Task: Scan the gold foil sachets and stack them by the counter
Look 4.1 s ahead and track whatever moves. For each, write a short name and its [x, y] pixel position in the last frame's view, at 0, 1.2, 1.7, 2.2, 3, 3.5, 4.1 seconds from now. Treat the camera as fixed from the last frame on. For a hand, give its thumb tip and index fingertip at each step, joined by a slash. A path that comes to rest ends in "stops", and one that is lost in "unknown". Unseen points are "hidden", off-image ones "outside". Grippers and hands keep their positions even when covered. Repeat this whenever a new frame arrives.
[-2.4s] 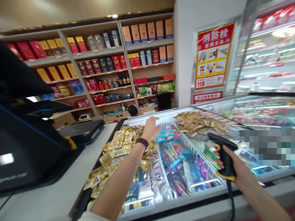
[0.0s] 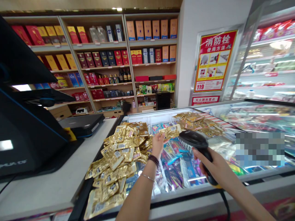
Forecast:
black and yellow barcode scanner: [201, 151] hidden hidden [239, 155] [237, 153] [237, 155] [215, 150]
gold foil sachet: [171, 132] [128, 131] [123, 131] hidden hidden hidden hidden
gold foil sachet: hidden hidden hidden hidden [197, 129] [191, 131] [178, 131]
left hand: [166, 132]/[165, 137] [118, 130]/[117, 125] [117, 135]/[113, 130] [177, 125]/[175, 119] [199, 134]/[200, 131] [188, 130]/[189, 130] [173, 133]/[172, 133]

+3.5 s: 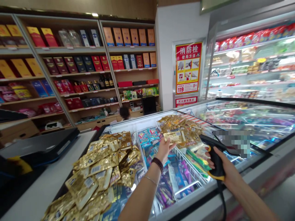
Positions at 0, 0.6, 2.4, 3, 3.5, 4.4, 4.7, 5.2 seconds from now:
black and yellow barcode scanner: [215, 157] [195, 158] hidden hidden [210, 157] [217, 156] [220, 156] [210, 157]
gold foil sachet: [173, 137] [161, 139] [123, 131] [96, 149] hidden hidden hidden hidden
gold foil sachet: hidden hidden hidden hidden hidden [186, 141] [184, 140] [159, 140]
left hand: [171, 136]/[171, 135] [155, 142]/[155, 141] [122, 134]/[123, 130] [102, 157]/[105, 150] [130, 137]/[129, 132] [184, 146]/[186, 143] [178, 144]/[179, 145] [153, 142]/[157, 142]
right hand: [210, 147]/[208, 150] [186, 154]/[188, 159] unknown

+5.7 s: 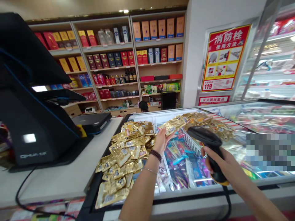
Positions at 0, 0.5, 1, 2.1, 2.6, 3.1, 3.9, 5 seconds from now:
black and yellow barcode scanner: [211, 150] [202, 154] [196, 153] hidden hidden [256, 158] [256, 157] [225, 156]
gold foil sachet: [173, 126] [172, 125] [170, 126] [132, 129] hidden hidden hidden hidden
gold foil sachet: hidden hidden hidden hidden hidden hidden [199, 141] [176, 127]
left hand: [166, 126]/[170, 126] [163, 127]/[167, 127] [162, 127]/[166, 128] [129, 129]/[132, 123] [137, 133]/[134, 127] [189, 129]/[186, 122] [205, 138]/[196, 126] [172, 127]/[172, 129]
right hand: [203, 148]/[203, 154] [192, 155]/[199, 163] [189, 153]/[194, 162] unknown

